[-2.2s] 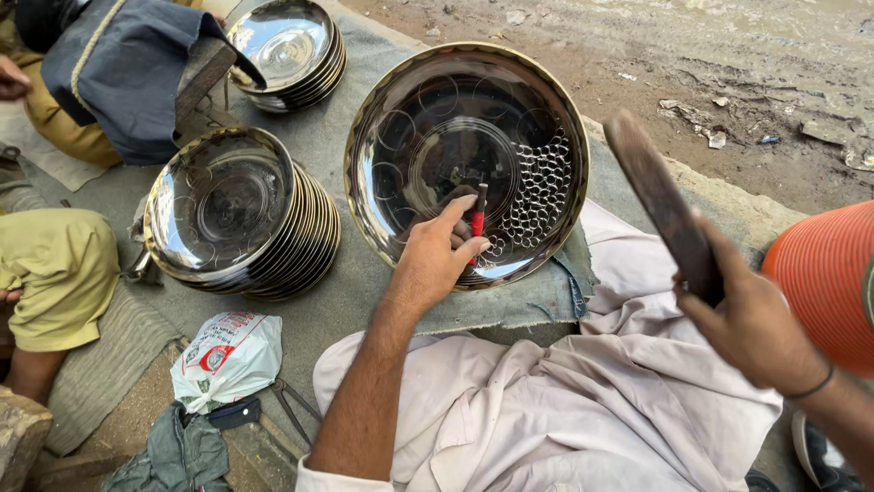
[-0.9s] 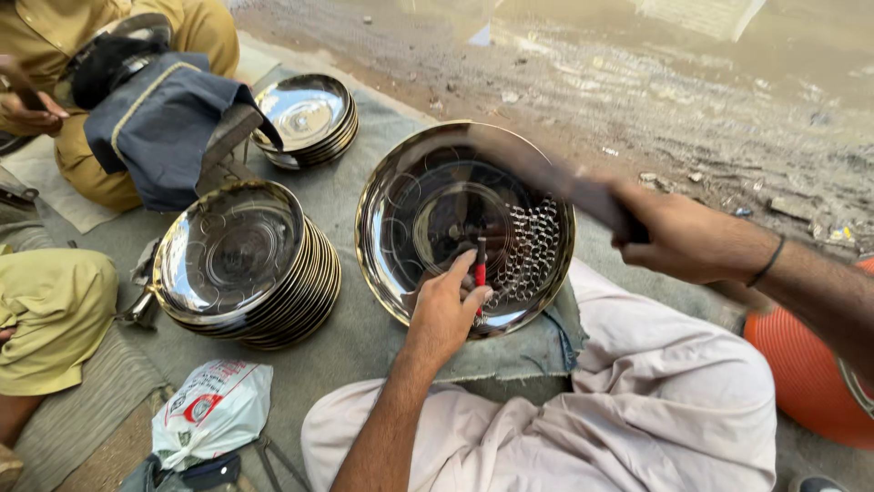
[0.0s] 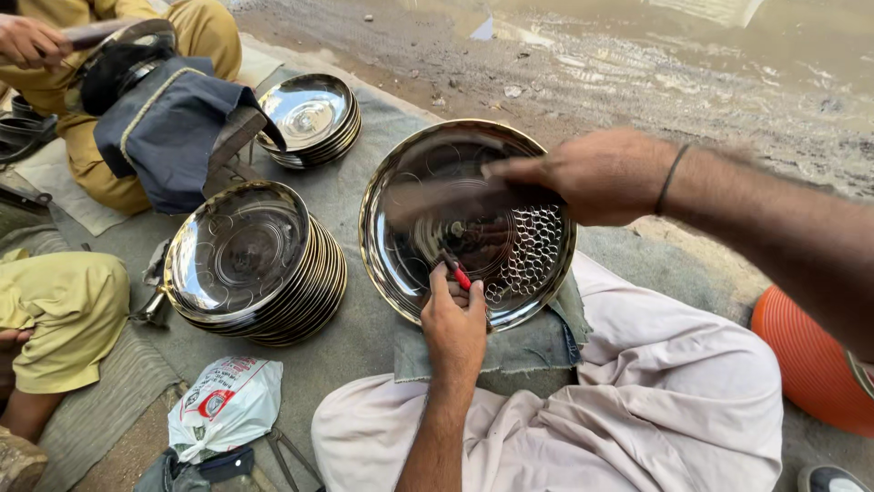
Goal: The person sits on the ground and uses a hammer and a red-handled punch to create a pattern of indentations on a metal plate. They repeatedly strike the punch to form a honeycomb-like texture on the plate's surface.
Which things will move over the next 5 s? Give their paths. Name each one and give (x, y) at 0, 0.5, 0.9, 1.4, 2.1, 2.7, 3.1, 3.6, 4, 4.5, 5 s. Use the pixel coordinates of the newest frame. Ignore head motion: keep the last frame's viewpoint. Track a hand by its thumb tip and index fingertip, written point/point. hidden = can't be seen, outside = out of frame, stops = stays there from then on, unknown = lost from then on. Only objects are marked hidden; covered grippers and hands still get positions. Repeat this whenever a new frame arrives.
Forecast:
red-handled metal punch: (459, 275) (507, 276) (520, 298) (483, 273) (457, 287) (516, 274) (467, 281) (462, 292) (460, 291) (504, 265) (480, 271)
long wooden stick mallet: (533, 191) (632, 245) (655, 346) (623, 199) (507, 185) (666, 251) (601, 210) (562, 186) (559, 176) (639, 199) (642, 234)
left hand: (480, 284)/(456, 265) (512, 297)/(503, 256) (520, 303)/(521, 262) (495, 291)/(477, 258) (478, 288)/(453, 282) (521, 296)/(516, 257) (486, 293)/(453, 263) (483, 290)/(458, 284) (481, 290)/(452, 283) (517, 288)/(501, 248) (499, 282)/(475, 260)
right hand: (542, 192)/(488, 161) (653, 278)/(607, 214) (656, 390)/(658, 308) (635, 205)/(574, 189) (531, 179)/(458, 167) (691, 276)/(658, 205) (624, 209)/(568, 184) (544, 186)/(485, 191) (511, 194)/(459, 198) (664, 235)/(596, 181) (672, 262)/(628, 192)

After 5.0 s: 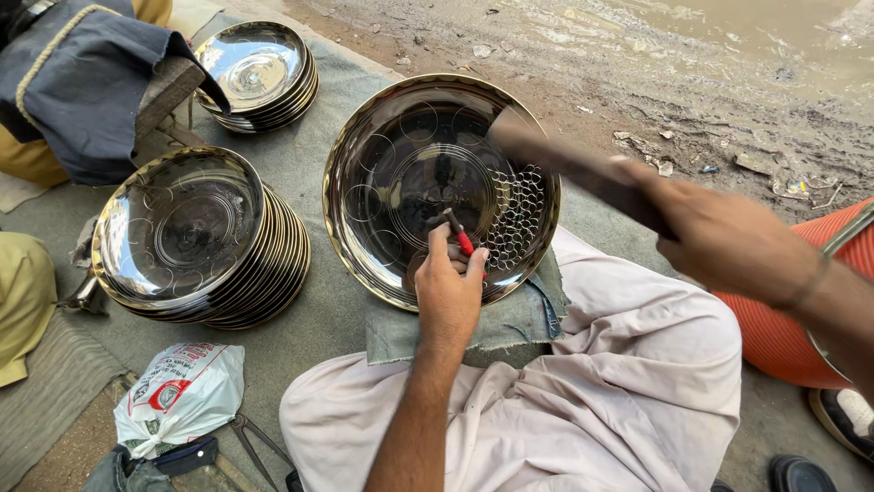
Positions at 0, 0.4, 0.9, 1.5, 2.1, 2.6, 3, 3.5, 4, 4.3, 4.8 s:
red-handled metal punch: (463, 239) (461, 243) (513, 234) (523, 247) (509, 236) (462, 244) (489, 225) (528, 253) (525, 247) (521, 246) (464, 246)
long wooden stick mallet: (635, 201) (577, 149) (655, 198) (692, 324) (669, 277) (543, 152) (610, 142) (662, 305) (692, 324) (687, 285) (657, 243)
left hand: (484, 251)/(458, 227) (483, 248)/(458, 236) (520, 256)/(512, 211) (522, 267)/(533, 227) (515, 250)/(510, 208) (484, 249)/(453, 230) (507, 245)/(486, 205) (526, 272)/(544, 233) (524, 264)/(546, 219) (522, 263)/(541, 219) (487, 254)/(458, 236)
right hand: (664, 230)/(623, 155) (527, 159)/(458, 141) (680, 249)/(642, 176) (668, 366)/(709, 302) (665, 321)/(667, 236) (572, 168)/(496, 117) (643, 174)/(580, 129) (671, 353)/(683, 277) (662, 360)/(703, 297) (669, 324)/(696, 247) (665, 260)/(626, 198)

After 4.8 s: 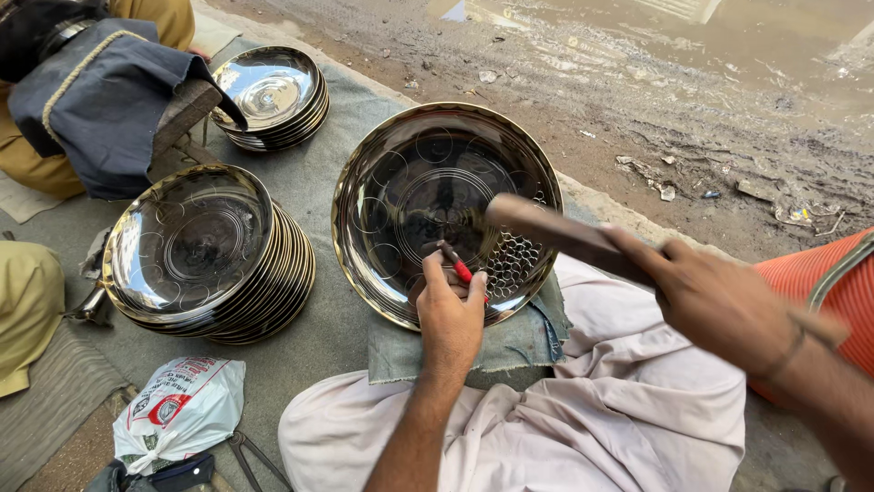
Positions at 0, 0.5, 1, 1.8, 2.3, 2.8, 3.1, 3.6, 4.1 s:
red-handled metal punch: (460, 268) (452, 270) (492, 259) (452, 267) (473, 256) (484, 250) (494, 248) (495, 257) (419, 242)
long wooden stick mallet: (649, 267) (567, 162) (618, 177) (580, 153) (604, 155) (601, 177) (680, 235) (655, 212) (570, 222)
left hand: (483, 275)/(455, 257) (475, 274)/(446, 262) (502, 278)/(485, 238) (474, 279)/(453, 261) (492, 267)/(458, 233) (503, 268)/(480, 227) (508, 276)/(494, 226) (501, 276)/(489, 226) (443, 256)/(414, 219)
right hand: (657, 283)/(617, 222) (531, 183)/(474, 169) (641, 198)/(574, 145) (556, 169)/(481, 161) (591, 158)/(532, 141) (627, 203)/(563, 142) (713, 280)/(668, 207) (665, 262)/(637, 187) (557, 267)/(573, 198)

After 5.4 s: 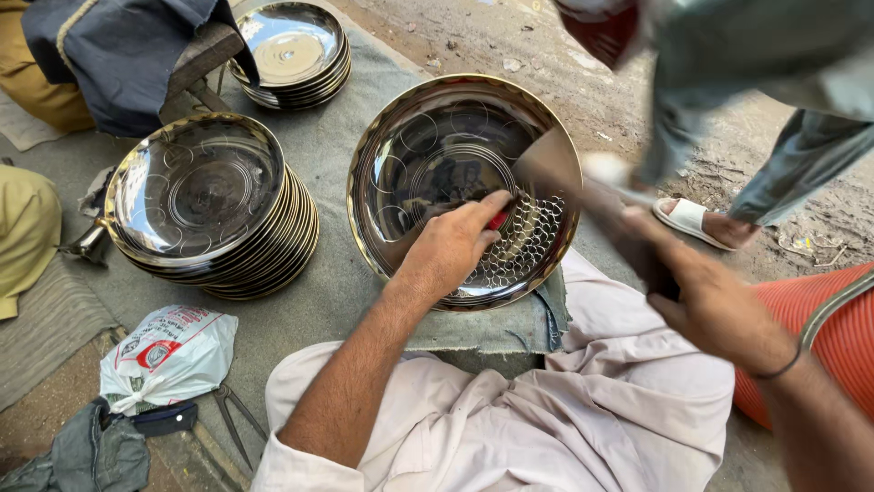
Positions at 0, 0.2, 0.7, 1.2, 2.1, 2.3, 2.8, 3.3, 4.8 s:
red-handled metal punch: (498, 217) (470, 217) (450, 231) (499, 243) (500, 234) (493, 231) (442, 219) (484, 246) (427, 240)
long wooden stick mallet: (631, 246) (616, 203) (557, 159) (619, 294) (652, 297) (648, 269) (599, 184) (638, 256) (573, 189)
left hand: (497, 238)/(506, 194) (481, 232)/(466, 195) (467, 236)/(444, 209) (493, 260)/(522, 223) (490, 257)/(516, 217) (494, 253)/(510, 210) (461, 232)/(439, 206) (487, 267)/(490, 226) (445, 244)/(423, 228)
right hand: (641, 292)/(642, 207) (644, 230)/(597, 166) (594, 204)/(523, 117) (625, 344)/(634, 266) (620, 343)/(656, 279) (628, 315)/(643, 237) (609, 204)/(553, 152) (652, 317)/(629, 237) (567, 194)/(500, 147)

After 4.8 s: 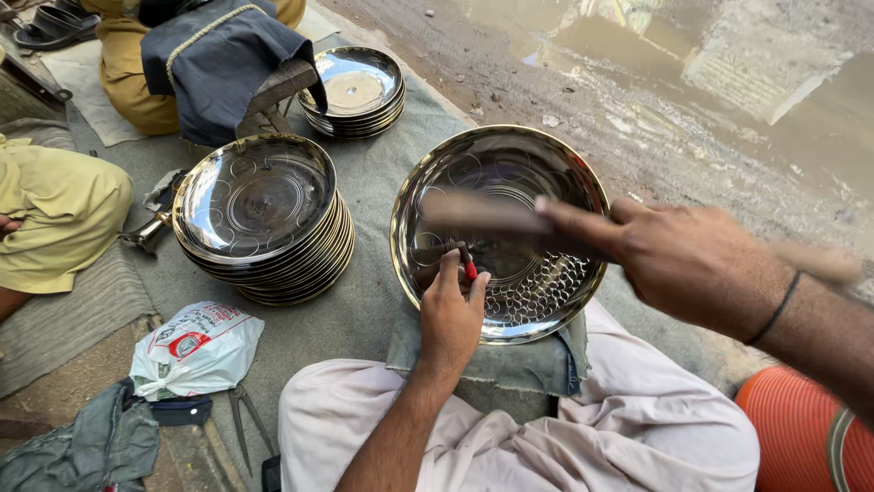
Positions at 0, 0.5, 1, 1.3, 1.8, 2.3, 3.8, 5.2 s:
red-handled metal punch: (470, 269) (513, 272) (526, 301) (506, 263) (507, 269) (495, 259) (525, 305) (460, 285)
long wooden stick mallet: (621, 238) (661, 296) (627, 388) (670, 347) (643, 316) (630, 261) (616, 405) (576, 224)
left hand: (487, 276)/(467, 257) (512, 289)/(518, 251) (518, 312)/(547, 288) (509, 283)/(509, 241) (512, 285)/(515, 246) (503, 279)/(494, 239) (510, 304)/(539, 291) (481, 291)/(453, 272)
right hand: (615, 242)/(555, 192) (673, 335)/(649, 252) (626, 437)/(650, 372) (655, 389)/(695, 326) (663, 361)/(645, 282) (642, 306)/(623, 220) (611, 455)/(642, 395) (604, 231)/(545, 199)

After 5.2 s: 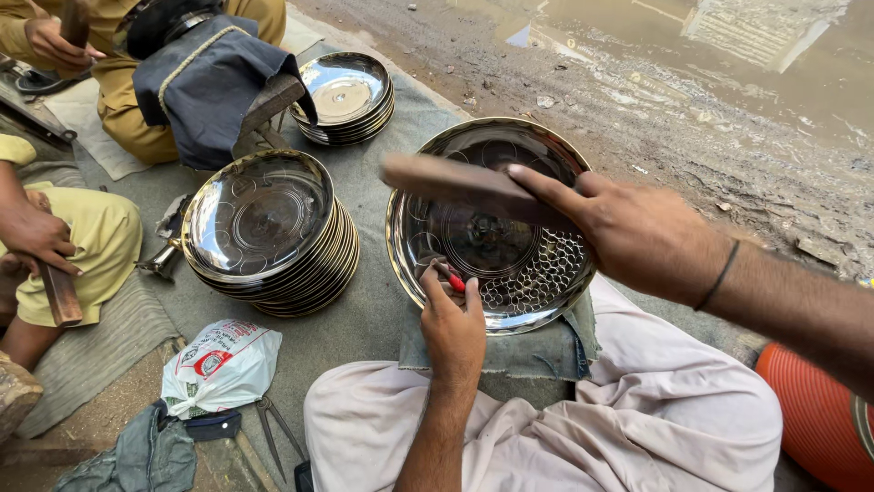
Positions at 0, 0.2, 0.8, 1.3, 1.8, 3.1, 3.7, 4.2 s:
red-handled metal punch: (453, 280) (460, 281) (532, 272) (544, 293) (541, 295) (487, 265) (535, 295) (543, 291)
long wooden stick mallet: (553, 208) (572, 211) (686, 297) (695, 376) (653, 416) (617, 222) (658, 379) (674, 394)
left hand: (474, 284)/(445, 269) (480, 284)/(452, 266) (531, 297)/(538, 252) (534, 313)/(565, 282) (536, 315)/(564, 286) (500, 282)/(481, 246) (527, 317)/(554, 284) (534, 308)/(564, 276)
right hand: (581, 212)/(520, 186) (571, 224)/(500, 196) (684, 356)/(684, 265) (655, 417)/(701, 354) (650, 461)/(675, 388) (629, 239)/(577, 170) (657, 413)/(684, 336) (650, 431)/(694, 375)

